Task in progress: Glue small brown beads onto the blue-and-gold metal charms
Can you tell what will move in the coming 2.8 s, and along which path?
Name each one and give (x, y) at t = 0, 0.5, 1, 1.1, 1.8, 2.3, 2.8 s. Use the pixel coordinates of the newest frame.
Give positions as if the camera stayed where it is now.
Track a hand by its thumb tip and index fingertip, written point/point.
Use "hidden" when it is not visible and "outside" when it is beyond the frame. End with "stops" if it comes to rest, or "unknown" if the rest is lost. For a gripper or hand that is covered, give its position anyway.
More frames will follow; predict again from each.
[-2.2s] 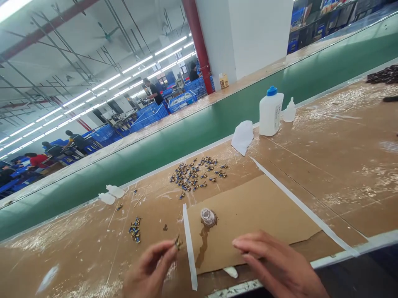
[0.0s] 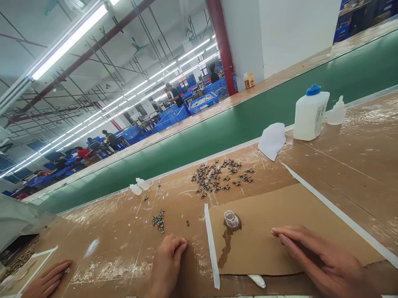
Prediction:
left hand: (186, 241)/(188, 252) (182, 241)/(186, 241) (180, 247)/(185, 242) (180, 248)/(185, 243) (183, 252)/(188, 243) (183, 249)/(187, 241) (186, 253)/(191, 244)

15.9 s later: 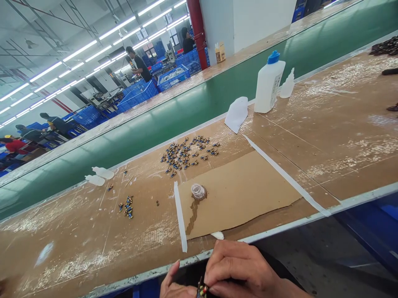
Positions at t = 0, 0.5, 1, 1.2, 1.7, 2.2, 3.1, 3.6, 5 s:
blue-and-gold metal charm: (202, 289) (183, 218) (174, 185) (171, 176) (190, 158) hidden hidden hidden hidden
right hand: (211, 289)/(206, 286) (211, 290)/(204, 286) (241, 177)/(231, 174) (232, 159)/(224, 151) (233, 152)/(226, 150) (234, 151)/(228, 150) (234, 156)/(229, 153) stops

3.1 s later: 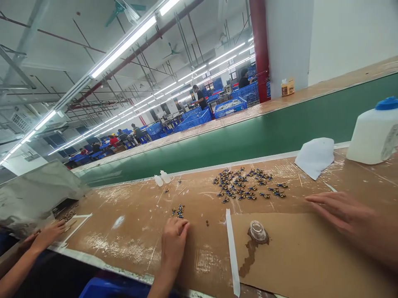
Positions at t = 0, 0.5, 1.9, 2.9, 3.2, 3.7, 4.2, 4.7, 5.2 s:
left hand: (188, 223)/(191, 223) (206, 224)/(210, 227) (212, 242)/(212, 250) (194, 233)/(193, 234) (211, 249)/(213, 248) (187, 229)/(185, 227) (180, 224)/(180, 224) (177, 228)/(178, 224) (179, 226)/(182, 226)

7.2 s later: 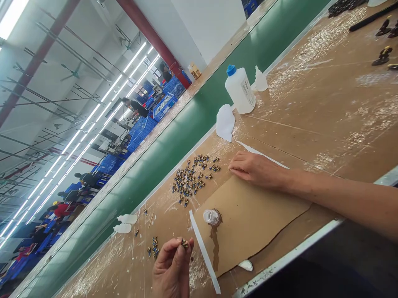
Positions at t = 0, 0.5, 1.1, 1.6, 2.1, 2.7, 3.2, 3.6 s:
blue-and-gold metal charm: (185, 243) (183, 241) (182, 239) (184, 253) (173, 277) (172, 281) (137, 237) (136, 238)
left hand: (184, 247)/(178, 243) (183, 247)/(181, 243) (180, 242)/(180, 245) (185, 260)/(180, 252) (175, 287)/(169, 282) (172, 290)/(168, 284) (131, 240)/(132, 240) (144, 245)/(144, 245)

